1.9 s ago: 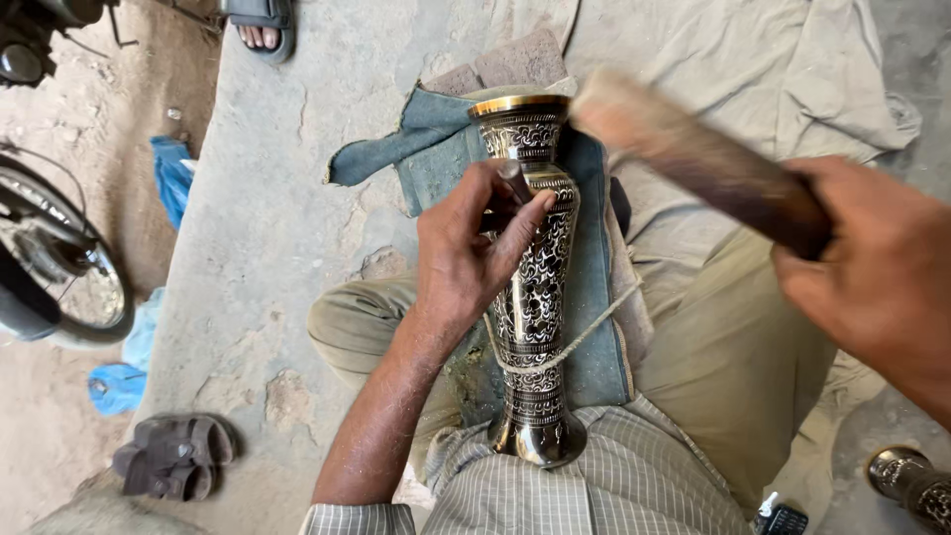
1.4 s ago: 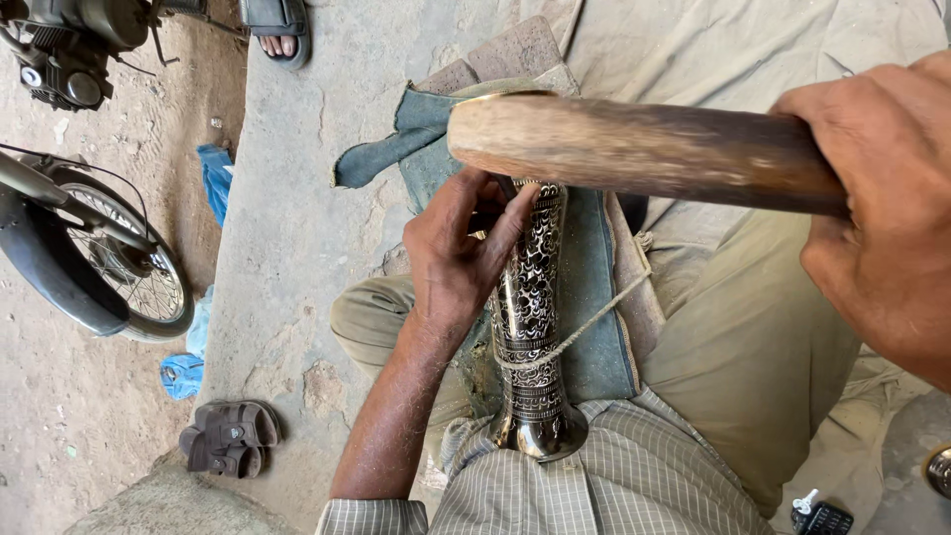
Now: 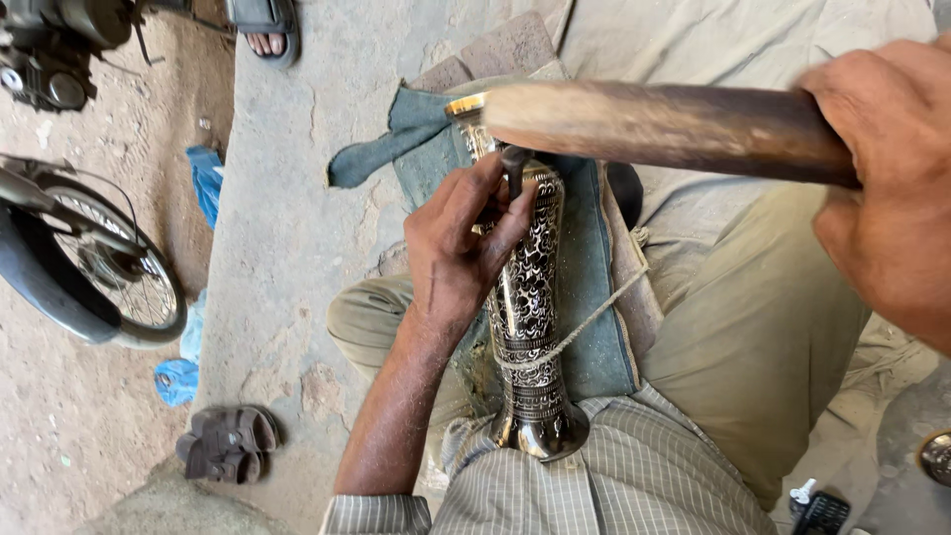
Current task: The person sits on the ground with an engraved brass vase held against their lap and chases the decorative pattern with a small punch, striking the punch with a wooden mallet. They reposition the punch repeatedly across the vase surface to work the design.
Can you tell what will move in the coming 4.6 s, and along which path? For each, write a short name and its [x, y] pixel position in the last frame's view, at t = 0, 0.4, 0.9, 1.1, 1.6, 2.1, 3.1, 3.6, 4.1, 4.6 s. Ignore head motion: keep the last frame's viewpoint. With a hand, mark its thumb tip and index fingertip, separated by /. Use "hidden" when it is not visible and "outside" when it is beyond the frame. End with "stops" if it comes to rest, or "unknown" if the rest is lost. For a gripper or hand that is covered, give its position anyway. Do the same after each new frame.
engraved brass vase: [523, 273] [523, 273] [523, 273] [523, 273] [543, 270] stops
small metal punch: [514, 175] [503, 174] [482, 203] [509, 324] [542, 374] [513, 234] [554, 257] [549, 251] [544, 251] [542, 254]
wooden mallet stick: [684, 131] [852, 59] [664, 93] [624, 57] [478, 62] [671, 157] [831, 303] [837, 291] outside outside
left hand: [531, 194]/[511, 156] [530, 191]/[503, 152] [510, 207]/[485, 189] [538, 343]/[516, 343] [562, 401]/[554, 387] [520, 270]/[510, 222] [544, 282]/[564, 236] [541, 278]/[556, 231] [536, 279]/[552, 233] [537, 278]/[549, 235]
right hand: [833, 166]/[812, 92] [791, 118]/[797, 83] [796, 153]/[800, 101] [576, 122]/[602, 40] [489, 90]/[503, 38] [612, 277]/[643, 231] [850, 369]/[890, 327] [827, 363]/[883, 324] [887, 361]/[917, 326] [872, 368]/[894, 342]

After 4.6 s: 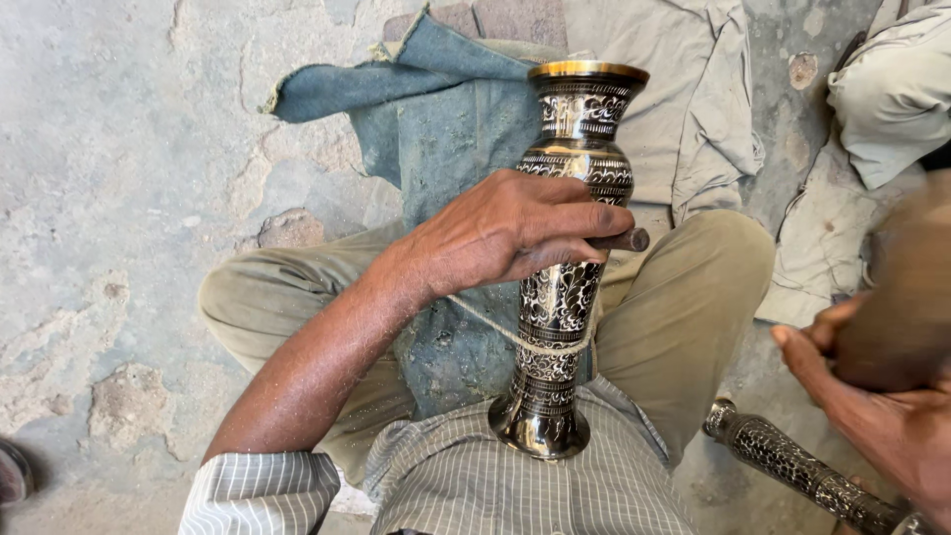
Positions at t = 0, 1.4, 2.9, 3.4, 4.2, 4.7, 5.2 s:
small metal punch: [614, 241] [535, 181] [621, 167] [625, 168] [627, 171] [584, 159] [558, 168]
wooden mallet stick: [903, 297] [723, 298] [724, 166] [799, 173] [733, 195] [804, 165] [727, 130]
left hand: [600, 265]/[628, 222] [554, 219]/[542, 188] [616, 203]/[630, 144] [616, 204]/[634, 141] [617, 203]/[638, 145] [601, 192]/[595, 148] [572, 188]/[558, 149]
right hand: [797, 356]/[810, 336] [676, 346]/[680, 323] [748, 240]/[772, 201] [766, 236]/[778, 199] [771, 235]/[769, 224] [790, 236]/[788, 206] [857, 193]/[852, 115]

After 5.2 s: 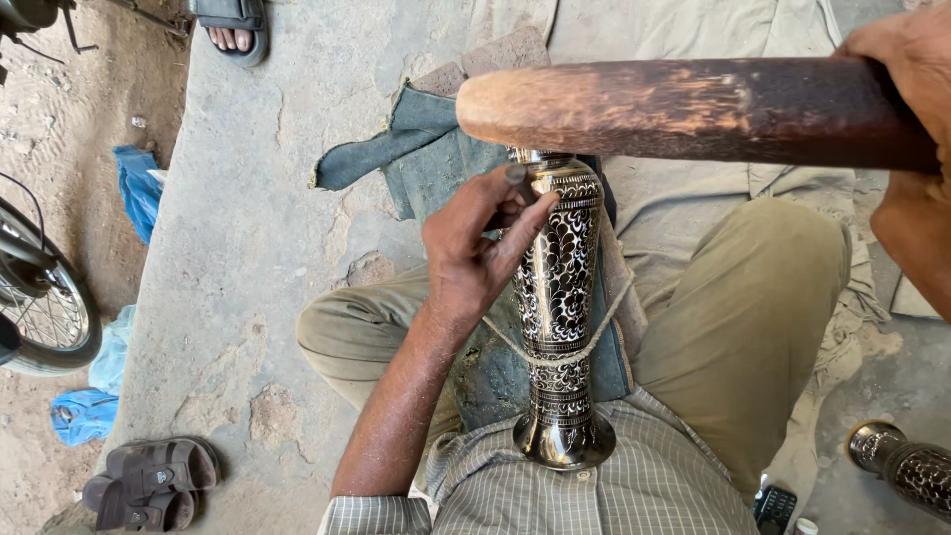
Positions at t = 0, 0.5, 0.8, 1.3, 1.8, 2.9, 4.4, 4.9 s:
small metal punch: [525, 189] [528, 181] [530, 176] [534, 177] [538, 189] [565, 182] hidden hidden
wooden mallet stick: [706, 113] [700, 131] [683, 108] [723, 82] [742, 147] outside [678, 135] [675, 229]
left hand: [544, 204]/[519, 172] [550, 199]/[525, 168] [551, 197]/[530, 161] [553, 196]/[534, 163] [554, 198]/[538, 167] [574, 212]/[562, 168] unknown
right hand: [891, 150]/[845, 65] [862, 142]/[810, 69] [816, 135]/[814, 57] [850, 136]/[826, 91] [873, 149]/[836, 99] [909, 157]/[880, 111] [628, 198]/[641, 157] [634, 162]/[650, 118]

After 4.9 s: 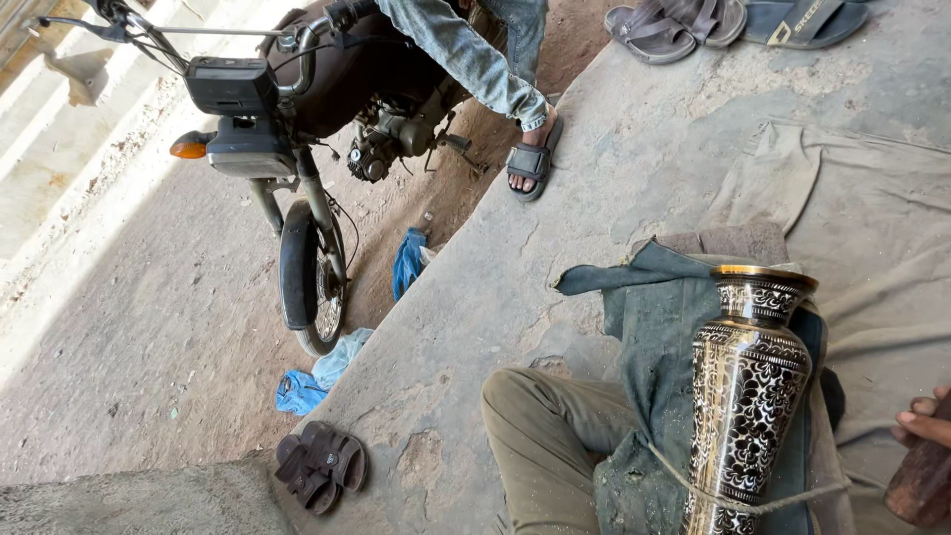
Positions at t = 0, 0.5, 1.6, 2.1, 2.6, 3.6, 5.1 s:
small metal punch: hidden hidden [821, 412] [832, 429] [829, 416] [818, 402] [817, 391]
wooden mallet stick: [924, 468] [916, 450] outside outside outside outside outside
right hand: [873, 375]/[903, 339] [874, 397]/[862, 353] outside outside outside outside outside

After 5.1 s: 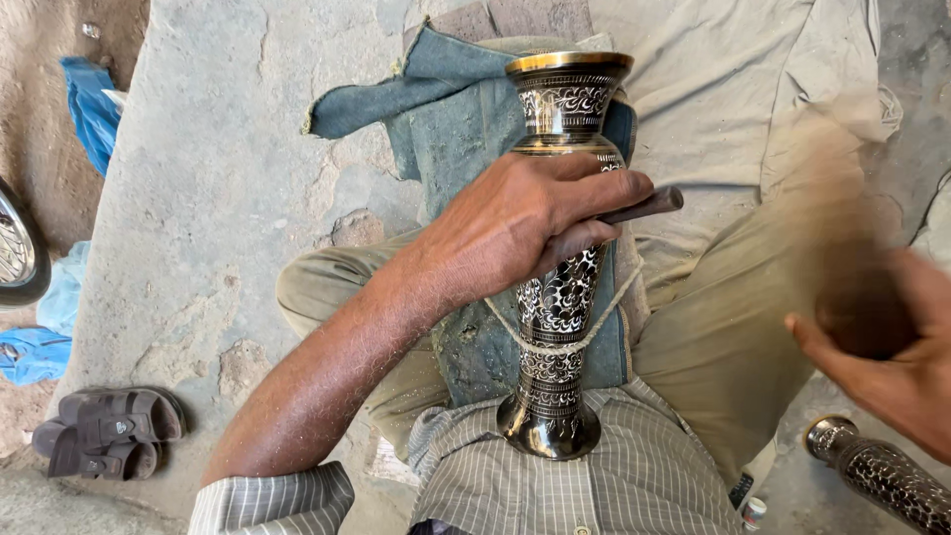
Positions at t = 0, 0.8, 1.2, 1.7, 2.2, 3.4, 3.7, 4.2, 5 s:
small metal punch: [636, 208] [650, 210] [648, 210] [645, 206] [643, 205] [633, 186] [632, 200] [631, 195] [636, 189]
wooden mallet stick: [844, 245] [905, 272] [786, 265] [816, 246] [865, 235] [916, 390] [941, 243] [800, 216] [799, 211]
left hand: [616, 240]/[650, 187] [633, 244]/[672, 182] [632, 244]/[674, 188] [628, 238]/[661, 179] [624, 236]/[658, 176] [615, 228]/[631, 172] [617, 233]/[644, 178] [615, 228]/[635, 170] [621, 223]/[642, 161]
right hand: [819, 311]/[812, 301] [781, 353]/[812, 313] [795, 335]/[814, 318] [801, 315]/[825, 323] [809, 319]/[845, 331] [859, 359]/[862, 328] [854, 278]/[864, 261] [858, 275]/[865, 252] [862, 270]/[887, 242]

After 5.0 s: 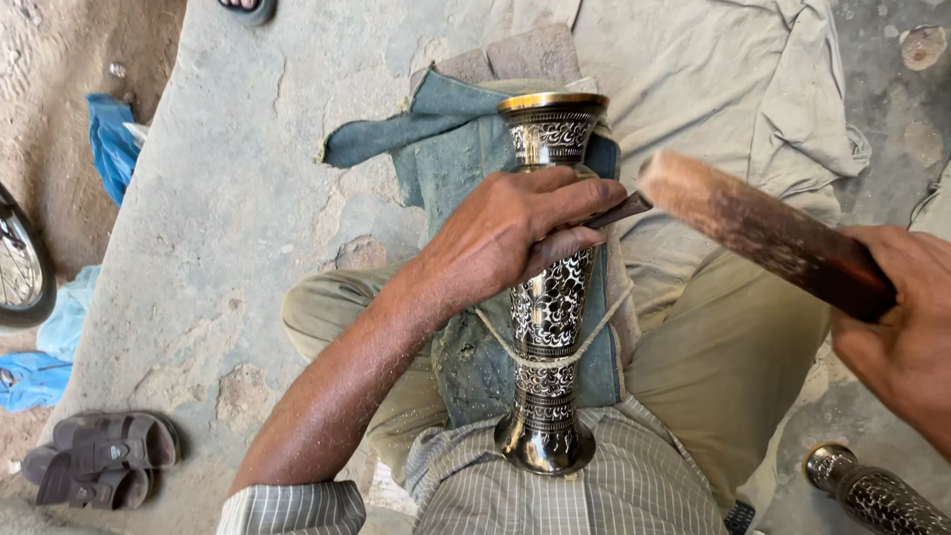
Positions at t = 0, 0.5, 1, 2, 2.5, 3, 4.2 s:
small metal punch: [615, 213] [612, 208] [611, 209] [612, 213] [569, 182] [571, 197] [561, 184]
wooden mallet stick: [773, 238] [776, 229] [791, 226] [931, 272] [928, 151] [774, 170] [799, 117]
left hand: [603, 243]/[620, 188] [601, 239]/[617, 182] [600, 239]/[619, 182] [594, 242]/[616, 189] [578, 220]/[569, 178] [576, 229]/[573, 178] [570, 224]/[559, 175]
right hand: [833, 291]/[854, 265] [836, 284]/[859, 256] [842, 276]/[851, 260] [863, 274]/[865, 275] [943, 255]/[936, 239] [850, 235]/[841, 210] [855, 210]/[851, 166]

